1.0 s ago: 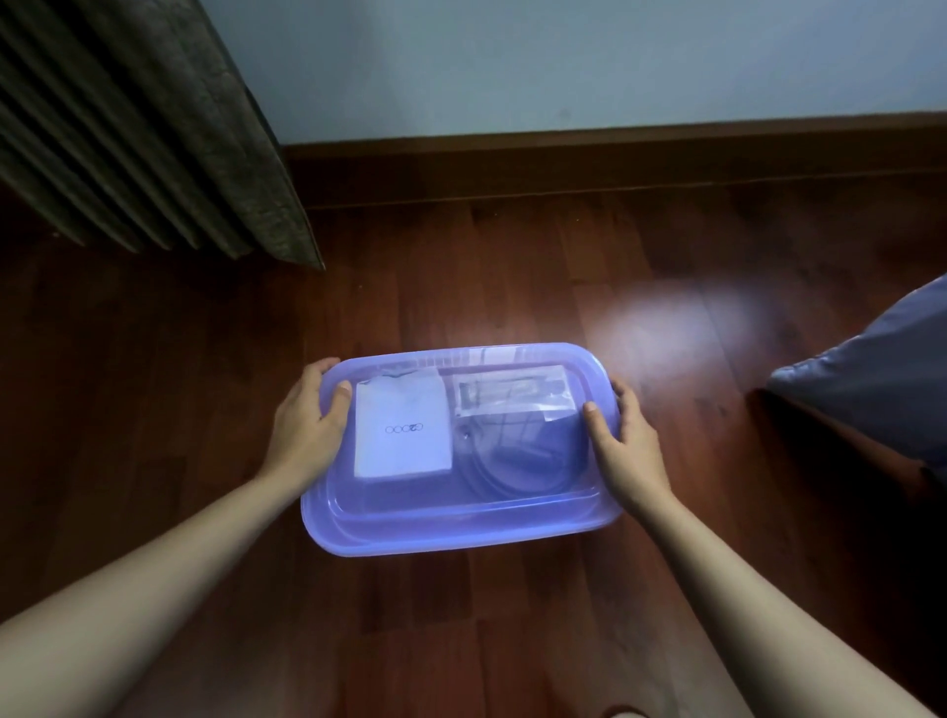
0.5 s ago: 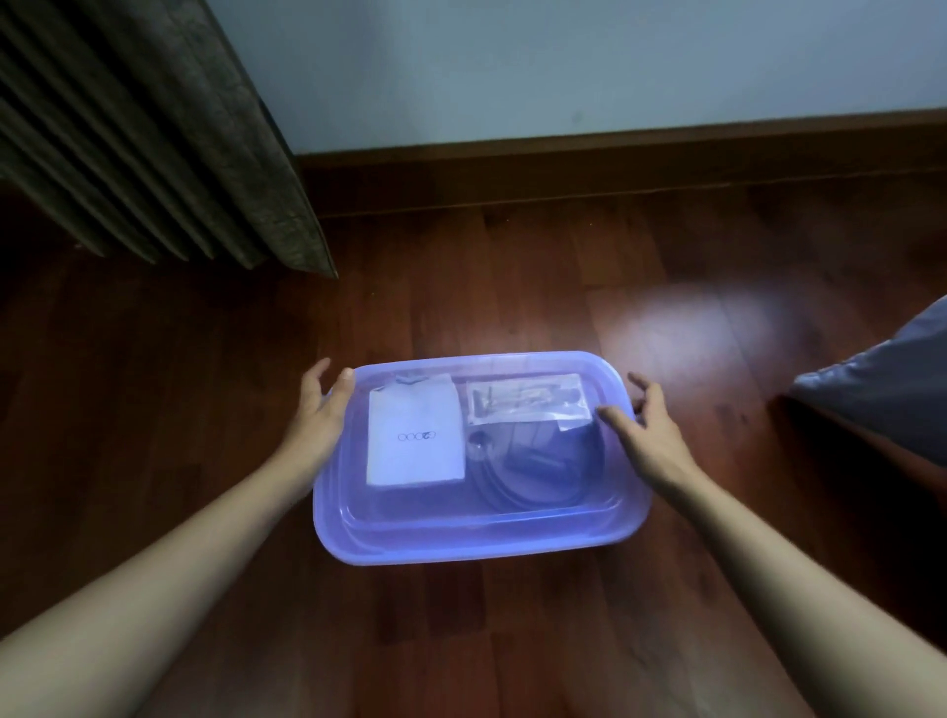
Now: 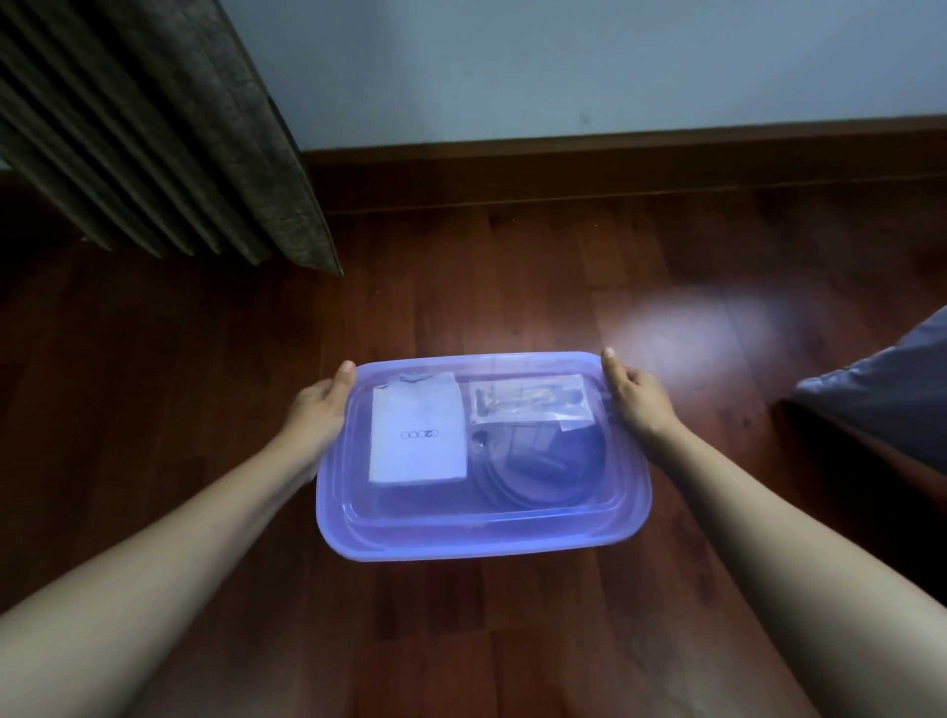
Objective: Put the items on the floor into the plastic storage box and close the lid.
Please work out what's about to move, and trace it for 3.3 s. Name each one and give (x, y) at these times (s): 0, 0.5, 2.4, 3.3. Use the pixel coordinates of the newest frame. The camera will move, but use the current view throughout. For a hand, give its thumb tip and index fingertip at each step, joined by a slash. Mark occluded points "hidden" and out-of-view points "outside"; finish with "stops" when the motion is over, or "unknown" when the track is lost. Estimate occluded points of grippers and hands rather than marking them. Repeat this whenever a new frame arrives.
translucent purple plastic storage box with lid: (482, 454) (481, 457) outside (28, 250)
left hand: (352, 360)/(366, 393) (351, 431)/(354, 481) outside (4, 295)/outside
right hand: (604, 349)/(604, 402) (620, 414)/(614, 435) (65, 280)/(131, 286) (68, 278)/(158, 304)

